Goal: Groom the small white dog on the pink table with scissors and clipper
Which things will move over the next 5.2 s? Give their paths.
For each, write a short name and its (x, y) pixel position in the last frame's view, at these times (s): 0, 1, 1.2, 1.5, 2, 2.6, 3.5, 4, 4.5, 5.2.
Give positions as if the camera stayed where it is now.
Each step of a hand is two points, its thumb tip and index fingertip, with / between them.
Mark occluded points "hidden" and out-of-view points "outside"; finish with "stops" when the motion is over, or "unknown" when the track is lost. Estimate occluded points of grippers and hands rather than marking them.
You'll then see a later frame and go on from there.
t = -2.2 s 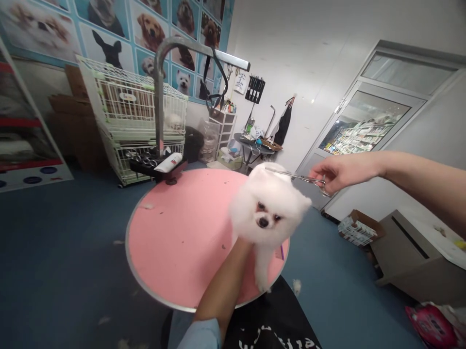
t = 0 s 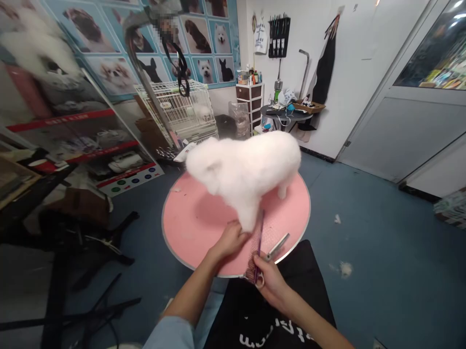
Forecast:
silver grooming scissors: (269, 256) (284, 256) (285, 262) (255, 252) (252, 256) (252, 250) (254, 241) (250, 234) (243, 234) (232, 236)
purple metal comb: (259, 244) (272, 236) (278, 236) (270, 223) (267, 219) stops
small fluffy white dog: (248, 170) (250, 170) (250, 172) (257, 171) (261, 170) (260, 168) (255, 167) (254, 167) (254, 169) (258, 177)
left hand: (246, 232)/(246, 236) (255, 238)/(252, 239) (253, 237)/(251, 238) (250, 238)/(248, 240) (246, 239)/(244, 239) (247, 242)/(244, 239) (242, 243)/(243, 241) (236, 243)/(240, 243) (229, 242)/(230, 243) (221, 244)/(221, 244)
right hand: (255, 257)/(256, 264) (268, 257)/(267, 261) (268, 250)/(266, 256) (251, 253)/(250, 245) (242, 276)/(244, 259) (241, 277)/(243, 261) (247, 264)/(246, 251) (244, 251)/(243, 244) (235, 249)/(236, 241) (220, 254)/(223, 243)

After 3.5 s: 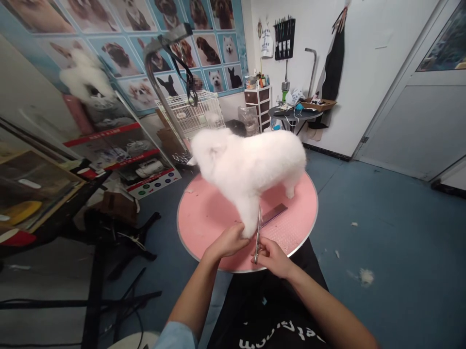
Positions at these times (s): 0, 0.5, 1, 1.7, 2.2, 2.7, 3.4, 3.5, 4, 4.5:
silver grooming scissors: (258, 238) (254, 231) (247, 230) (236, 232) (230, 213) (236, 209) (249, 207) (248, 207) (252, 200) (249, 204)
left hand: (247, 239)/(248, 238) (241, 240)/(245, 239) (235, 239)/(236, 239) (227, 239)/(227, 240) (223, 235)/(218, 235) (220, 233)/(216, 231) stops
right hand: (250, 259)/(250, 247) (247, 246)/(248, 240) (239, 244)/(240, 237) (224, 248)/(228, 239) (231, 208)/(230, 207) (237, 206)/(237, 203) (243, 209)/(244, 204) (242, 210)/(245, 204) (239, 207)/(244, 203) (234, 209)/(239, 205)

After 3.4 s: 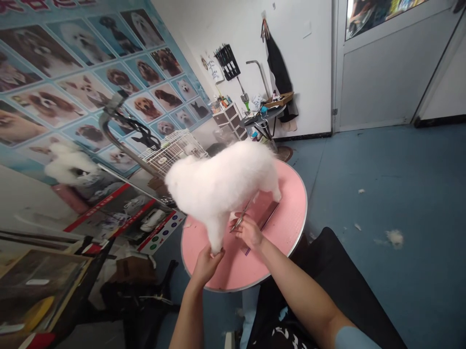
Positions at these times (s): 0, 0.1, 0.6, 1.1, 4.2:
silver grooming scissors: (241, 217) (239, 218) (241, 210) (238, 215) (261, 229)
right hand: (234, 222)/(236, 216) (234, 224)/(237, 217) (230, 222)/(235, 216) (224, 226)/(230, 219) (240, 235)/(249, 247)

